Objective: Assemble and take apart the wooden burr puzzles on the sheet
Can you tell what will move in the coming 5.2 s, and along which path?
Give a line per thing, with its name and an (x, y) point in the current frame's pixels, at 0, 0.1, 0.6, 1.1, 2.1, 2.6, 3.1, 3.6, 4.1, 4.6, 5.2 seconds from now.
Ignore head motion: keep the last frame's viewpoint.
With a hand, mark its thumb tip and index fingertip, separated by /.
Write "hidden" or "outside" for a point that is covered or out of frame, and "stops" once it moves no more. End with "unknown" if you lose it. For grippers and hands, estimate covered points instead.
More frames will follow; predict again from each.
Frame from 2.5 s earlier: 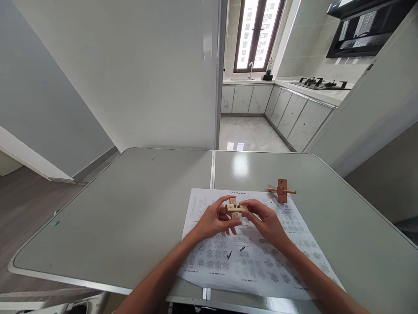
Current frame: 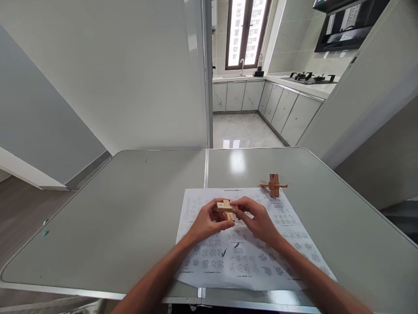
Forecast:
light wooden burr puzzle: (226, 209) (225, 210) (226, 210) (225, 211) (215, 200) (211, 196) (214, 197) (214, 198) (221, 203) (222, 202) (227, 209)
small wooden puzzle bar: hidden hidden (231, 220) (231, 220) (231, 220) (220, 219) (230, 203) (239, 201) (241, 205) (233, 205) hidden
left hand: (235, 225)/(231, 204) (235, 224)/(231, 205) (235, 225)/(231, 205) (237, 228)/(231, 205) (225, 208)/(218, 192) (221, 202)/(213, 188) (224, 205)/(215, 189) (225, 205)/(216, 190) (231, 213)/(222, 194) (232, 214)/(222, 193) (234, 222)/(230, 197)
right hand: (235, 209)/(231, 207) (235, 210)/(232, 210) (236, 211)/(233, 215) (237, 212)/(233, 215) (235, 209)/(233, 201) (227, 228)/(219, 218) (232, 209)/(234, 207) (240, 203)/(234, 196) (242, 198)/(233, 197) (239, 208)/(231, 202) (240, 210)/(231, 204)

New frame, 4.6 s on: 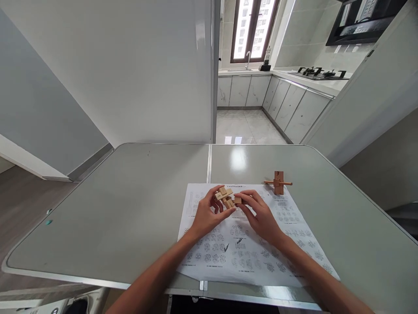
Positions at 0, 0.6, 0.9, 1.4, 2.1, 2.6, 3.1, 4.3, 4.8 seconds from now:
light wooden burr puzzle: (225, 197) (230, 204) (231, 204) (230, 205) (233, 209) (232, 210) (232, 201) (262, 185) (260, 185)
left hand: (235, 209)/(225, 188) (237, 217)/(234, 193) (238, 218)/(235, 194) (237, 219)/(232, 194) (237, 225)/(238, 198) (234, 225)/(239, 200) (231, 213)/(230, 191) (232, 207)/(230, 197) (231, 206)/(231, 203)
right hand: (242, 204)/(235, 198) (243, 205)/(235, 200) (243, 206)/(234, 201) (239, 209)/(235, 196) (241, 203)/(238, 210) (239, 203)/(239, 213) (240, 200)/(239, 213) (261, 186)/(261, 189) (251, 188)/(250, 193)

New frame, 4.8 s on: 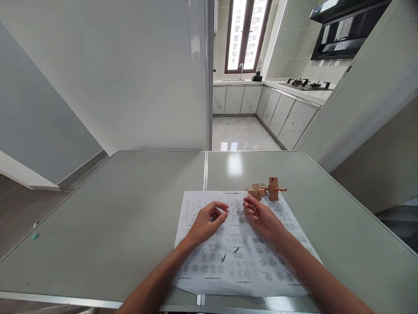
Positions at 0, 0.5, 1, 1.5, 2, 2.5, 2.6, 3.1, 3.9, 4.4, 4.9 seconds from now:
brown wooden cross puzzle: (274, 188) (274, 188) (274, 188) (274, 188) (275, 185) (271, 183) (271, 182) (272, 179) (227, 213) stops
left hand: (228, 214)/(229, 211) (230, 212)/(229, 218) (229, 212)/(228, 217) (229, 211)/(227, 216) (229, 211)/(228, 216) (228, 211)/(228, 216) (228, 211)/(227, 216) (228, 211)/(227, 216) (226, 220)/(233, 202) (232, 230)/(231, 202) (232, 228)/(230, 202)
right hand: (248, 195)/(247, 200) (239, 206)/(254, 214) (261, 190)/(271, 206) (272, 186)/(276, 202) (272, 186)/(276, 201) (274, 186)/(280, 202) (273, 186)/(279, 201) (269, 185)/(275, 201) (231, 228)/(245, 238) (230, 226)/(243, 237) (229, 225)/(241, 236)

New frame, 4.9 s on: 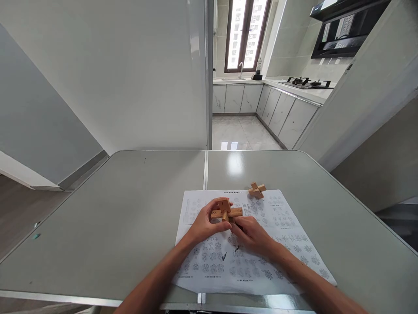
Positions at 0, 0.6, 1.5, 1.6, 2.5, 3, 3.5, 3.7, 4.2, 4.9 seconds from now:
brown wooden cross puzzle: (225, 212) (224, 211) (226, 212) (226, 211) (227, 214) (227, 213) (228, 215) (228, 214) (230, 212) (232, 203)
left hand: (232, 227)/(229, 201) (233, 226)/(226, 200) (238, 229)/(225, 197) (238, 231)/(226, 198) (240, 234)/(227, 199) (240, 236)/(227, 200) (241, 238)/(229, 202) (240, 237)/(228, 199) (237, 228)/(235, 217) (203, 191)/(202, 189)
right hand: (229, 224)/(241, 234) (229, 222)/(239, 233) (236, 205)/(240, 219) (236, 205)/(238, 215) (236, 207)/(235, 212) (235, 207)/(236, 212) (237, 207)/(235, 212) (237, 207)/(235, 212) (237, 205)/(237, 210) (242, 201)/(241, 204)

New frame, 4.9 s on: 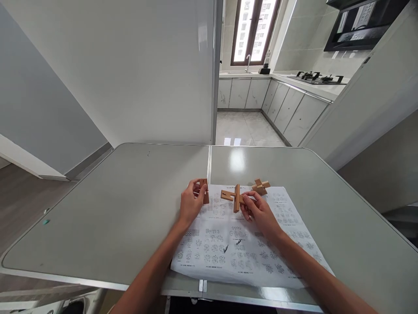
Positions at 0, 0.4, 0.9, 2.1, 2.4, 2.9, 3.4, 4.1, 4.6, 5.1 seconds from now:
brown wooden cross puzzle: (235, 198) (235, 199) (234, 201) (236, 207) (242, 206) (244, 207) hidden hidden hidden hidden
notched wooden slat: (205, 191) (200, 187) (196, 190) stops
notched wooden slat: hidden hidden hidden hidden hidden hidden (216, 193) (222, 197) (227, 207) (223, 214)
slotted wooden slat: hidden hidden hidden hidden hidden hidden (247, 204) (241, 207) (239, 213) (230, 214)
left hand: (206, 185)/(204, 183) (203, 187)/(202, 186) (200, 187)/(198, 188) (225, 200)/(225, 207) (225, 199)/(224, 206) (225, 199)/(225, 204) (211, 192)/(211, 194) (218, 201)/(214, 203) (229, 217)/(222, 213) (238, 233)/(235, 205)
right hand: (245, 196)/(243, 200) (244, 196)/(242, 200) (243, 197)/(240, 202) (248, 202)/(231, 202) (247, 200)/(243, 201) (253, 203)/(249, 201) (245, 199)/(245, 202) (237, 202)/(239, 195) (238, 205)/(238, 202) (236, 208)/(230, 202)

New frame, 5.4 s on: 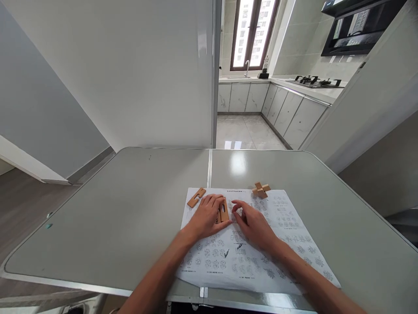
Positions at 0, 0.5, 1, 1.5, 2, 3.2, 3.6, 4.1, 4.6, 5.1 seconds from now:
notched wooden slat: (219, 214) (206, 200) (204, 197) hidden hidden (199, 200) stops
slotted wooden slat: (224, 210) (212, 200) (212, 198) (212, 199) (209, 202) (205, 203) stops
left hand: (232, 223)/(229, 204) (214, 207)/(215, 190) (214, 206)/(207, 185) (213, 206)/(214, 199) (212, 204)/(207, 204) (185, 234)/(173, 208) (183, 234)/(175, 213) stops
right hand: (236, 213)/(231, 204) (236, 214)/(230, 206) (237, 215)/(231, 207) (237, 215)/(231, 208) (237, 216)/(231, 208) (236, 212)/(230, 210) (236, 212)/(230, 214) (236, 213)/(231, 215) (239, 207)/(237, 197) (249, 196)/(254, 189)

